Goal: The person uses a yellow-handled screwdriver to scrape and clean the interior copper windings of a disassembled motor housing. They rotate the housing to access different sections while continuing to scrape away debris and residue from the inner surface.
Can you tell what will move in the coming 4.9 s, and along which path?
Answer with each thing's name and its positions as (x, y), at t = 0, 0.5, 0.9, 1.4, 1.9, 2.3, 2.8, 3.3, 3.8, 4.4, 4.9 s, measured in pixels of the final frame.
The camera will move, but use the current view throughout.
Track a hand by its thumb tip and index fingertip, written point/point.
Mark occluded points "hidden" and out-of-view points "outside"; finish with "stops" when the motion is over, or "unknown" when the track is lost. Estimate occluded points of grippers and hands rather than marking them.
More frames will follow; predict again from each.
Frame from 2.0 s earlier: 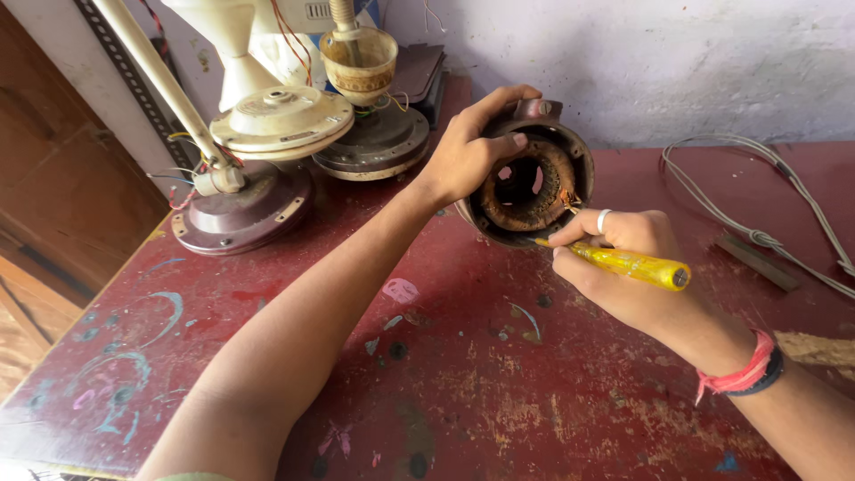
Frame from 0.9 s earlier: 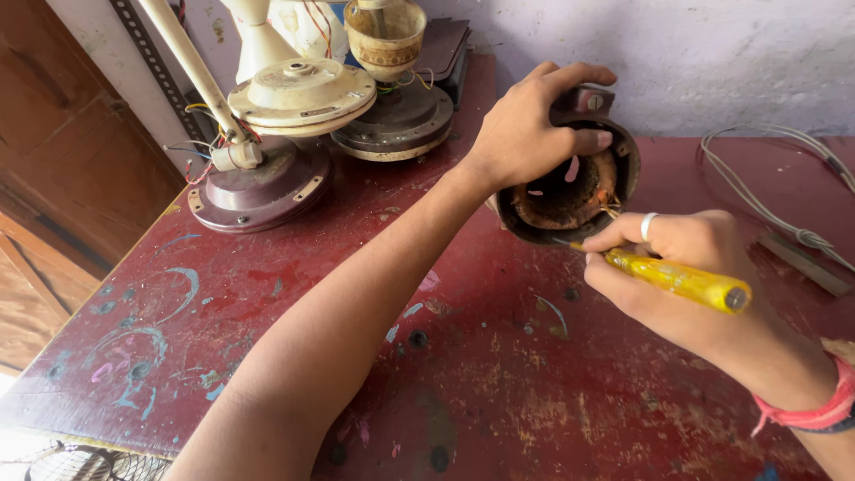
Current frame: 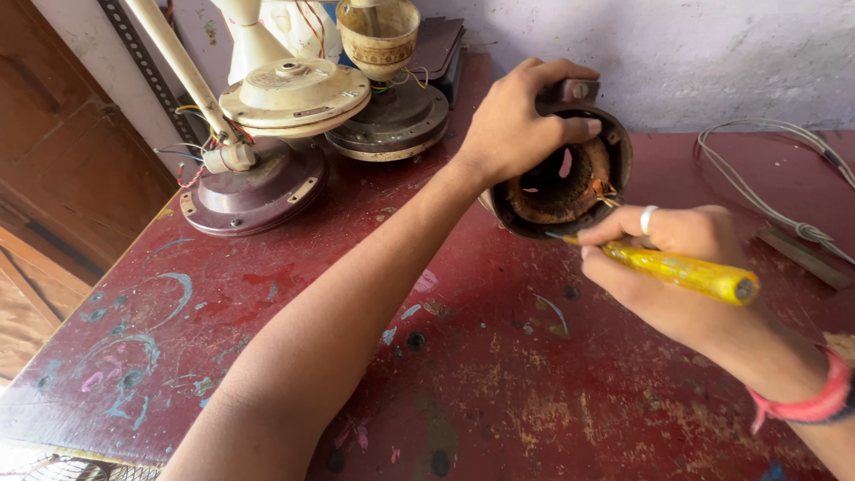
yellow-handled screwdriver: (647, 262) (655, 251) (658, 246) (658, 261) (647, 254) (653, 260) (661, 263) (649, 258) stops
left hand: (592, 131)/(590, 75) (565, 122)/(560, 77) (561, 119)/(566, 75) (559, 119)/(560, 77) (569, 123)/(573, 71) (571, 125)/(579, 66) (580, 129)/(586, 71) (586, 128)/(592, 72) (579, 127)/(581, 70) (574, 129)/(581, 72) (578, 134)/(589, 72)

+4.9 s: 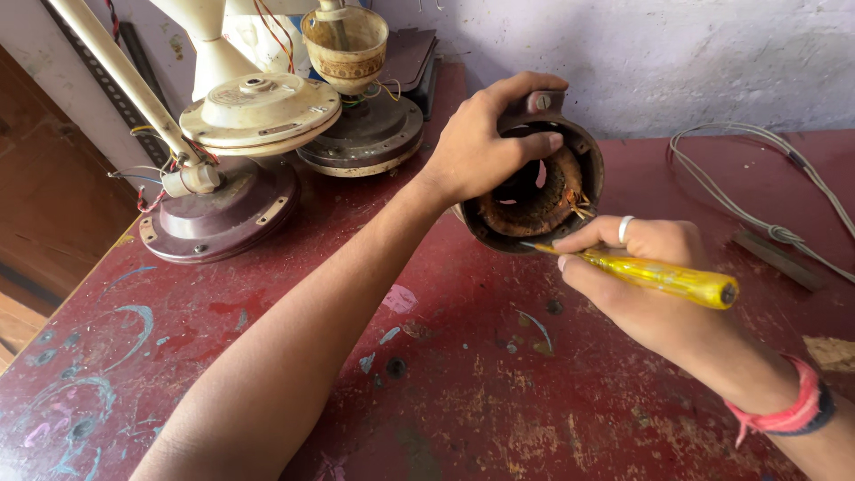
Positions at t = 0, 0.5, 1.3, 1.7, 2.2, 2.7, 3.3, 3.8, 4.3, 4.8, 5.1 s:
maroon motor housing with copper windings: (532, 182) (524, 175) (591, 203) (587, 198) (593, 183) (589, 181) (575, 180) (577, 184) (577, 181) (570, 178) (567, 175)
yellow-handled screwdriver: (625, 267) (637, 264) (702, 196) (703, 181) (724, 172) (733, 171) (733, 223) (703, 233) (686, 235) (682, 245) (662, 264)
left hand: (552, 145)/(560, 83) (535, 141)/(536, 86) (608, 215)/(615, 94) (575, 219)/(567, 99) (577, 186)/(574, 110) (580, 171)/(550, 110) (550, 165)/(531, 120) (549, 172)/(536, 125) (546, 165)/(528, 127) (536, 155)/(524, 125) (534, 151)/(521, 124)
right hand: (572, 261)/(566, 252) (572, 252)/(567, 245) (655, 169)/(647, 130) (661, 164)/(647, 162) (684, 146)/(680, 164) (691, 141)/(679, 159) (778, 169)/(722, 186) (733, 181)/(716, 209) (650, 201)/(658, 221) (607, 212)/(618, 213) (596, 249)/(599, 238)

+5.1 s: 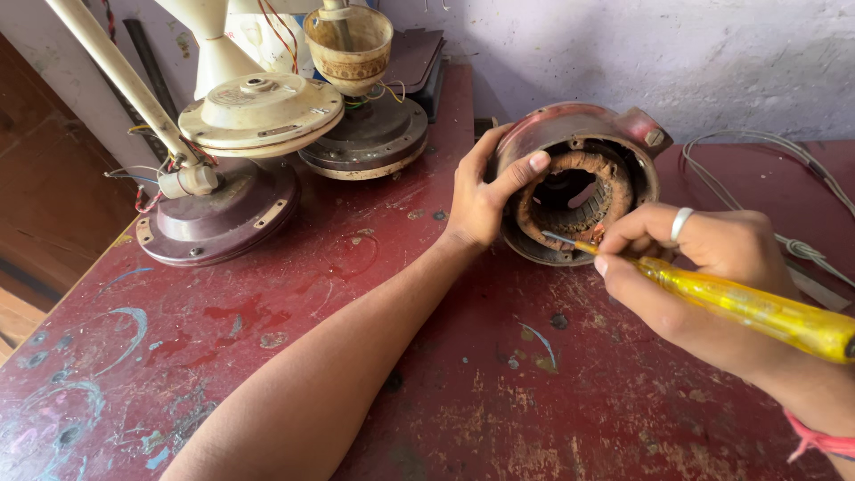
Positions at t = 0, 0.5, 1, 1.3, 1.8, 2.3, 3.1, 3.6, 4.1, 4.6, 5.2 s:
maroon motor housing with copper windings: (576, 183) (571, 180) (557, 178) stops
yellow-handled screwdriver: (675, 281) (641, 278) (597, 301) (585, 303) (584, 304) (594, 298) (594, 288) (599, 287) (599, 289) (598, 283) (598, 292)
left hand: (542, 158)/(528, 128) (526, 143)/(527, 121) (498, 140)/(524, 123) (502, 140)/(535, 118) (500, 135)/(535, 120) (505, 124)/(529, 125) (517, 130)/(534, 121) (513, 129)/(528, 125) stops
right hand: (605, 262)/(608, 250) (576, 275)/(585, 263) (565, 309)/(554, 271) (558, 304)/(569, 286) (547, 303)/(562, 278) (553, 289)/(571, 274) (573, 294)/(569, 271) (568, 287)/(577, 271) (568, 277)/(578, 269) (570, 281)/(577, 273) (574, 280)/(581, 272)

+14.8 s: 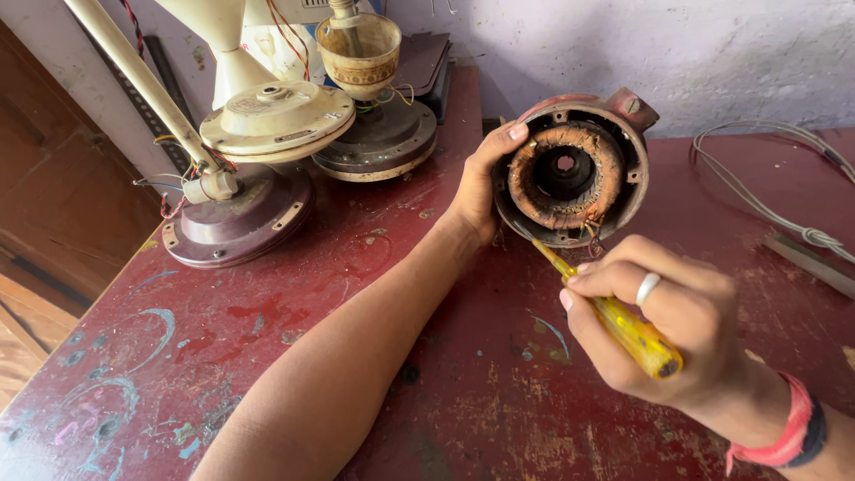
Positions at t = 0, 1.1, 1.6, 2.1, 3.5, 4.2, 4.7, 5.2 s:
maroon motor housing with copper windings: (570, 171) (567, 170) (562, 172) (557, 172) (552, 166) stops
yellow-handled screwdriver: (600, 302) (591, 284) (589, 301) (573, 292) (587, 286) (570, 281) (590, 273) (593, 258)
left hand: (518, 130)/(538, 122) (512, 129)/(538, 128) (501, 131)/(536, 134) (486, 129)/(532, 130) (473, 121)/(525, 128) (471, 119)/(517, 123) stops
right hand: (573, 283)/(582, 279) (570, 285)/(578, 278) (563, 288)/(571, 281) (548, 295)/(557, 278) (575, 298)/(565, 271) (572, 314)/(550, 266) (607, 311)/(569, 243) (613, 279)/(596, 259)

